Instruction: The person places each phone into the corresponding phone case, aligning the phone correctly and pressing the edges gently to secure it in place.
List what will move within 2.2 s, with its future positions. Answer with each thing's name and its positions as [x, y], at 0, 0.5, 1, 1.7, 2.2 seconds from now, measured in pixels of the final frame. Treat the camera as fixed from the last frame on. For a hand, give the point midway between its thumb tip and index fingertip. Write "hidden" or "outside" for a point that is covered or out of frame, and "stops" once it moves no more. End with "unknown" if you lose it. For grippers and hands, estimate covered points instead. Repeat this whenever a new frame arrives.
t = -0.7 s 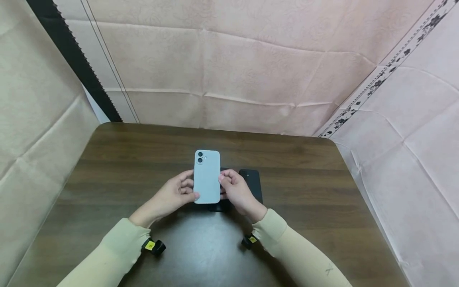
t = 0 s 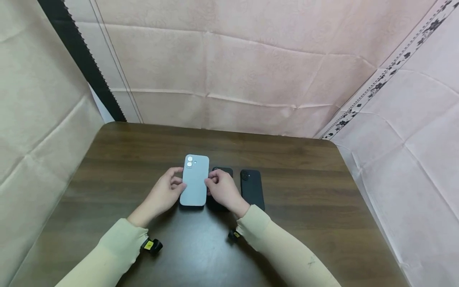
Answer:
light blue phone case: [194, 180] [187, 185] stops
right hand: [204, 180] [196, 185] [192, 188] stops

